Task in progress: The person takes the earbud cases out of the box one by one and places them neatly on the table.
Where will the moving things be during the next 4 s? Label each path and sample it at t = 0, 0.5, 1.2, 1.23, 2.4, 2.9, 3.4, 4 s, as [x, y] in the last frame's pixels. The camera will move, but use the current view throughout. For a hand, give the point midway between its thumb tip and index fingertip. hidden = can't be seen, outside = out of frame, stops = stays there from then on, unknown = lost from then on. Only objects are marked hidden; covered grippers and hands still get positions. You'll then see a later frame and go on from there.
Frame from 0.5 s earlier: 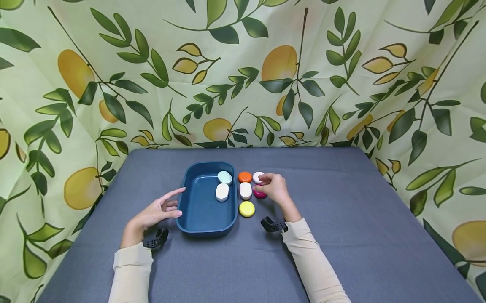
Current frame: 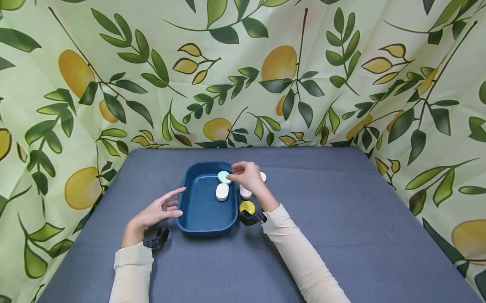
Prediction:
mint green earbud case: [224, 177] [224, 177] hidden hidden [211, 171] [216, 173] [234, 182] [260, 196]
right hand: [231, 173] [217, 168] [216, 177] [216, 177] [213, 172] [217, 175] [236, 185] [263, 198]

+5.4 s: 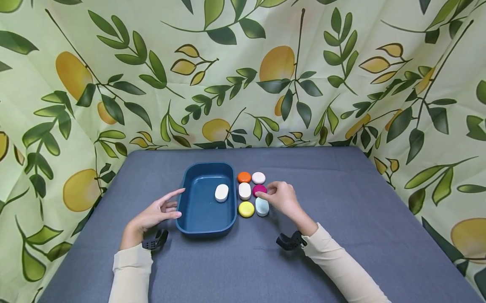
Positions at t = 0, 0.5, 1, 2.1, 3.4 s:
white oval earbud case: [222, 193] [222, 193] [222, 193] [218, 195] [243, 179]
right hand: [263, 194] [232, 190] [213, 187] [219, 197] [243, 180]

